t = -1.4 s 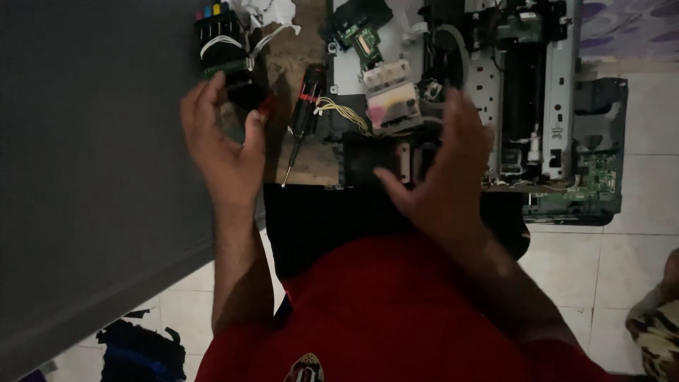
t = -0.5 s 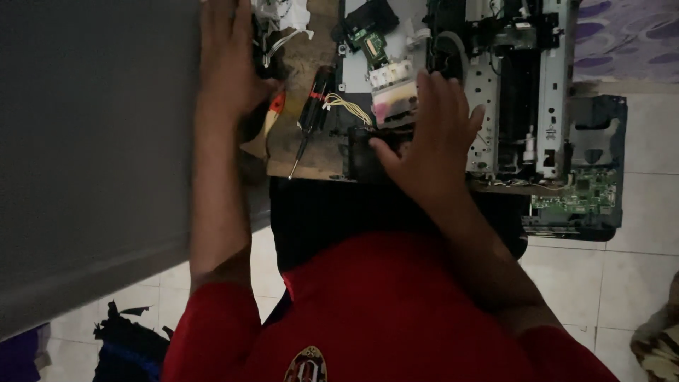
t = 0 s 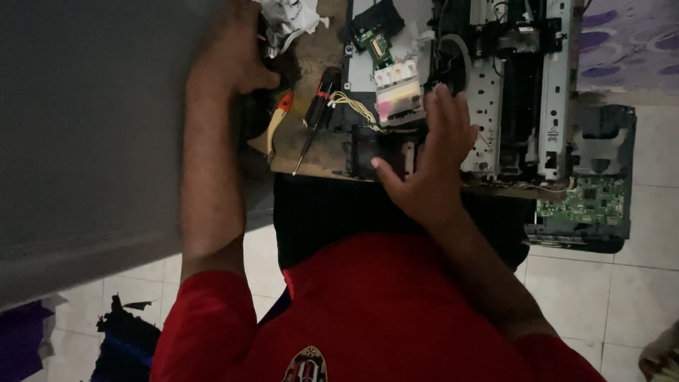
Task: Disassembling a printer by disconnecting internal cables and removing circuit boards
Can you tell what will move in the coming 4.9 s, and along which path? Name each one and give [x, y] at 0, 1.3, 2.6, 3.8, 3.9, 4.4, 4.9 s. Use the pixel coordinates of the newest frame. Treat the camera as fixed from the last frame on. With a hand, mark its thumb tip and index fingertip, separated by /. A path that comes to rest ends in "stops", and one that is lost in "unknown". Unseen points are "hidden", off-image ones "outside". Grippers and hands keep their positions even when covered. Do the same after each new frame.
black ink cartridge holder with coloured tabs: [261, 37] [345, 99] [387, 168] [384, 133] stops
left hand: [272, 81]/[263, 13] [396, 134]/[308, 23] [352, 214]/[391, 125] [385, 182]/[373, 108] [384, 179]/[375, 106] [384, 172]/[372, 106] [383, 167]/[374, 103]
right hand: [373, 159]/[429, 101] [361, 136]/[380, 73] [402, 174]/[401, 116] [396, 170]/[433, 47] [379, 154]/[414, 59] [397, 137]/[417, 82] [406, 129]/[409, 123]

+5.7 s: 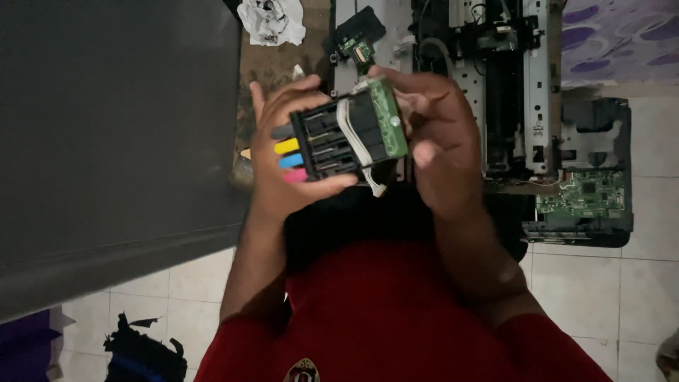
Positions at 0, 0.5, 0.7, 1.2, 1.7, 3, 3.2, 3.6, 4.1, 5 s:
black ink cartridge holder with coloured tabs: [345, 134] [274, 125] [266, 128] [255, 147] [219, 155] [265, 118] [286, 119] [310, 130] [356, 136] [356, 134]
translucent white ink damper unit: [376, 53] [376, 53] [376, 53] [376, 53] [378, 72] [454, 60] [451, 58] [456, 49] [456, 56] [465, 31]
left hand: [357, 175]/[327, 105] [248, 170]/[253, 104] [220, 158]/[251, 103] [214, 155]/[241, 89] [198, 142]/[206, 109] [218, 107]/[258, 65] [239, 106]/[281, 67] [283, 97]/[327, 78] [317, 108]/[349, 93] [331, 115]/[339, 106]
right hand: [420, 149]/[397, 83] [449, 144]/[476, 86] [438, 140]/[466, 92] [365, 149]/[401, 92] [370, 123]/[402, 82] [512, 98]/[481, 64] [505, 98]/[475, 63] [492, 96]/[464, 64] [483, 106]/[457, 63] [427, 116]/[460, 61]

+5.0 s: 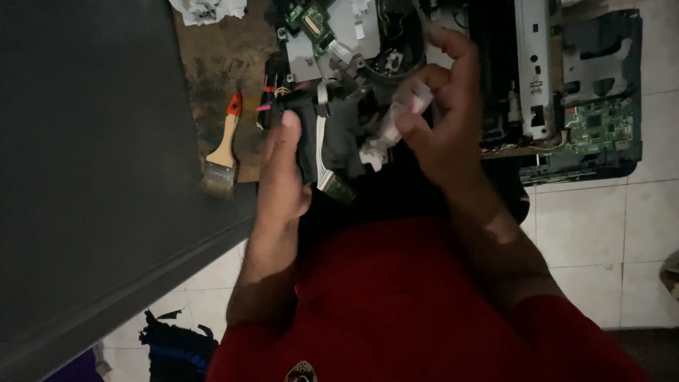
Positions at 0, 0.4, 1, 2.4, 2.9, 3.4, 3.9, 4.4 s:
black ink cartridge holder with coloured tabs: [324, 133] [327, 130] [327, 129] [331, 121] [359, 118] [354, 118] [355, 114] [341, 106]
translucent white ink damper unit: [397, 122] [403, 115] [392, 115] [405, 107] [433, 99] [430, 109] [419, 87] [402, 79]
left hand: [288, 120]/[300, 99] [292, 115]/[311, 91] [301, 102]/[304, 97] [319, 127]/[321, 106] [356, 170]/[320, 112] [349, 162]/[332, 129] [342, 144]/[332, 107] [325, 132]/[314, 95]
right hand: [398, 111]/[431, 35] [383, 171]/[399, 153] [375, 168]/[383, 154] [380, 157]/[390, 138] [414, 148]/[429, 124] [408, 150]/[422, 138] [393, 133]/[402, 116] [396, 137]/[397, 124]

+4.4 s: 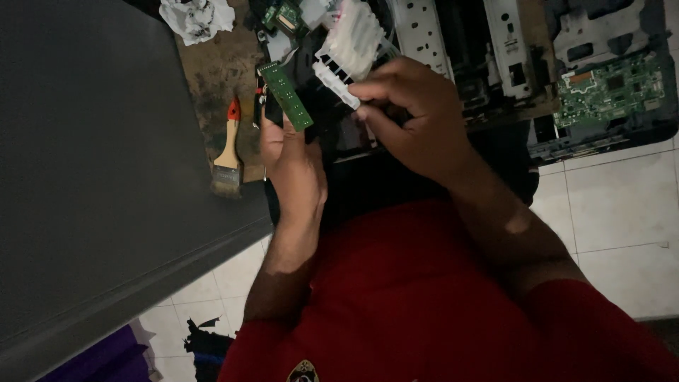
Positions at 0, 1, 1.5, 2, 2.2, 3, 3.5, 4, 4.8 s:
black ink cartridge holder with coloured tabs: [304, 85] [299, 92] [300, 101] [305, 112] [316, 118] [363, 159] [372, 164] [372, 158] [367, 153]
translucent white ink damper unit: [350, 48] [351, 60] [353, 80] [364, 98] [372, 105] [427, 140] [434, 148] [436, 143] [426, 137]
left hand: [290, 110]/[281, 79] [339, 116]/[291, 93] [345, 130]/[285, 108] [352, 141]/[295, 120] [363, 151]/[305, 132] [347, 138]/[343, 145] [343, 148]/[345, 168] [380, 112]/[361, 131] [383, 203]/[346, 154]
right hand: [357, 105]/[351, 90] [352, 119]/[340, 93] [348, 134]/[331, 108] [365, 159]/[346, 127] [370, 168]/[356, 137] [344, 47]/[332, 29] [341, 38]/[324, 28] [317, 33]/[309, 29] [301, 63]/[317, 59]

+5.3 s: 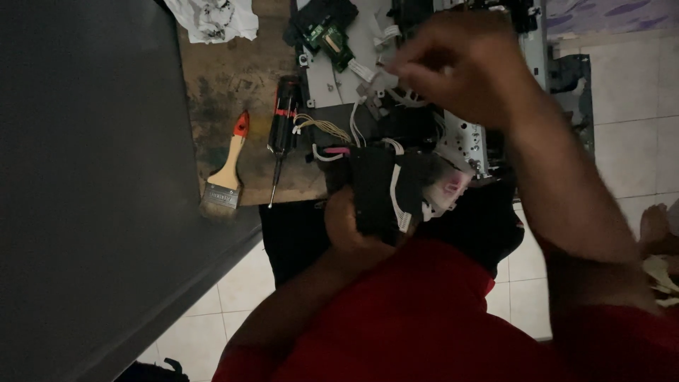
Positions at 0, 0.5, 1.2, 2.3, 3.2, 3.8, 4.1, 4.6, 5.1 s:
black ink cartridge holder with coloured tabs: [386, 191] [369, 168] [365, 153] [362, 154] [366, 155] [364, 153] stops
translucent white ink damper unit: [447, 189] [435, 167] [423, 140] [424, 142] [430, 146] [429, 143] [429, 143] [429, 141] [425, 138]
left hand: [401, 235]/[355, 189] [407, 207]/[345, 178] [406, 189]/[358, 164] [403, 185]/[363, 171] [409, 189]/[368, 172] [410, 188]/[366, 169] [408, 187]/[363, 169] [404, 187]/[366, 175] [406, 185]/[363, 167]
right hand: [395, 75]/[397, 64] [465, 174]/[482, 170] [426, 198]/[440, 180] [419, 190]/[428, 183] [424, 185]/[430, 183] [425, 190]/[430, 186] [425, 187]/[428, 185] [420, 187]/[424, 185] [424, 201]/[420, 188]

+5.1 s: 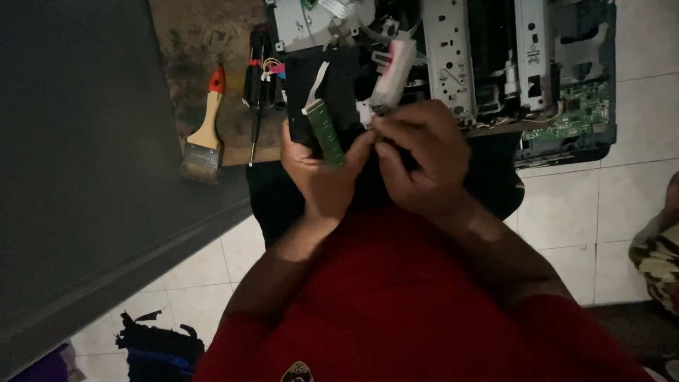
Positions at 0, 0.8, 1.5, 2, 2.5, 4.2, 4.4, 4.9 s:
black ink cartridge holder with coloured tabs: [324, 91] [322, 92] [320, 91] [321, 94] [334, 100] [335, 98] [327, 95] [326, 91]
translucent white ink damper unit: [393, 74] [392, 75] [390, 73] [386, 81] [398, 77] [404, 84] [395, 83] [395, 77]
black and red screwdriver: [256, 85] [256, 85] [256, 85] [256, 85] [254, 86] [545, 26] [530, 108] [465, 129]
left hand: [375, 130]/[328, 111] [374, 133]/[324, 113] [373, 130]/[325, 110] [369, 132]/[315, 105] [374, 136]/[316, 111] [382, 141]/[317, 118] [375, 135]/[320, 108] [373, 127]/[328, 109]
right hand: [382, 137]/[374, 120] [379, 150]/[367, 122] [376, 159]/[367, 121] [435, 118]/[431, 72] [387, 2]/[337, 11] [580, 36]/outside [576, 134]/[517, 93] [534, 138]/[478, 107]

